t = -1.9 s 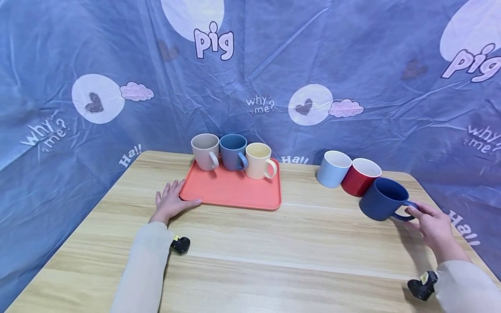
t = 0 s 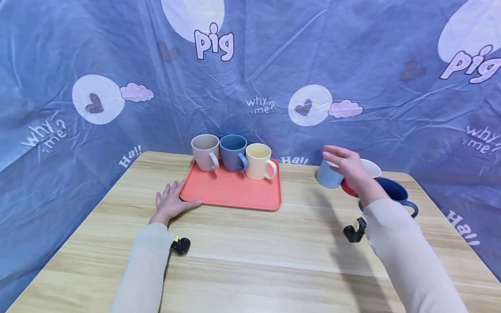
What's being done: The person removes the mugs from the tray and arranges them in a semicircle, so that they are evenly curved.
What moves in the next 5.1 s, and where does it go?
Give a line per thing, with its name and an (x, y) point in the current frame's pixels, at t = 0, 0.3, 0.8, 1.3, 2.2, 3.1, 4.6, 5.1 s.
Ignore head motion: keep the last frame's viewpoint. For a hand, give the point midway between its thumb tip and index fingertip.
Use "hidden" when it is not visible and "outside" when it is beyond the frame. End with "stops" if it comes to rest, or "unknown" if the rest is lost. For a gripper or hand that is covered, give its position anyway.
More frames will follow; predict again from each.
cream yellow mug: (258, 162) (258, 162) (258, 162) (258, 162) (259, 164) (270, 166) (337, 205) (353, 214)
right hand: (331, 150) (312, 152) (287, 161) (274, 163) (274, 167) (290, 169) (371, 216) (388, 226)

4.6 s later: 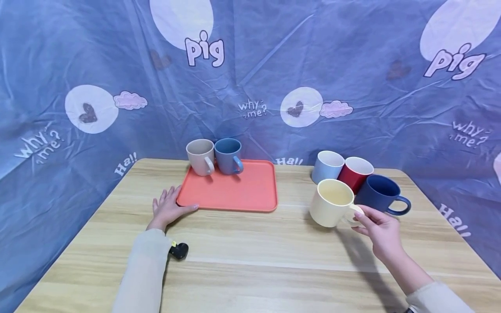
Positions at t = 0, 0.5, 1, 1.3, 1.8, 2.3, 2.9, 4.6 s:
cream yellow mug: (331, 203) (347, 211) (366, 216) (376, 217) (384, 219) stops
right hand: (364, 212) (380, 222) (401, 228) (410, 230) (418, 232) (421, 235) (422, 235) (437, 205)

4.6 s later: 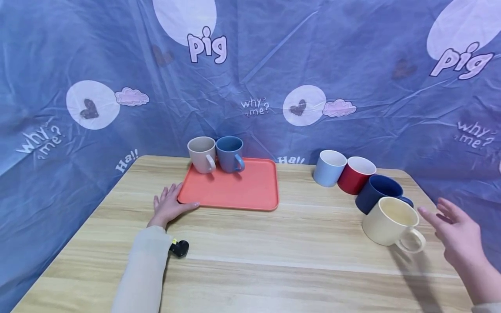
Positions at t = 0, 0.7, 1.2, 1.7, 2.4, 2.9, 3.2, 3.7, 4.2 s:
steel blue mug: (229, 154) (229, 154) (229, 154) (229, 154) (229, 154) (229, 154) (229, 154) (233, 161) (238, 166)
right hand: (441, 207) (384, 153) (326, 140) (280, 150) (249, 164) (242, 162) (239, 163) (243, 170) (251, 173)

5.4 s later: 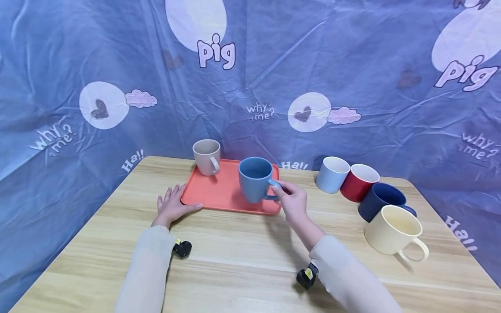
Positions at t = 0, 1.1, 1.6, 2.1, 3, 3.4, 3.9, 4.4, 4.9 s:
steel blue mug: (256, 180) (310, 211) (328, 225) (349, 234) (364, 238) (370, 239) (374, 239) stops
right hand: (279, 184) (343, 223) (363, 239) (383, 252) (402, 260) (409, 261) (412, 261) stops

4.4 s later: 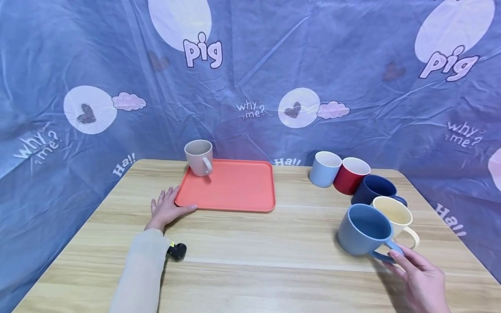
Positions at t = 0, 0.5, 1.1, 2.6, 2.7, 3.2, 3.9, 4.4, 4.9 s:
right hand: (403, 250) (405, 250) (407, 252) (418, 248) (422, 243) (373, 191) (271, 160) (231, 159) (216, 166)

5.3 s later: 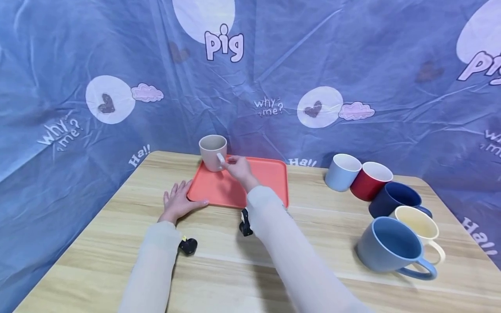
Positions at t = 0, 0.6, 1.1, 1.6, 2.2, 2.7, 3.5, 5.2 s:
light gray mug: (213, 153) (213, 152) (216, 155) (220, 163) (227, 170) (239, 179) (280, 198) (335, 233)
right hand: (227, 161) (222, 157) (223, 161) (232, 167) (240, 177) (254, 187) (305, 214) (359, 255)

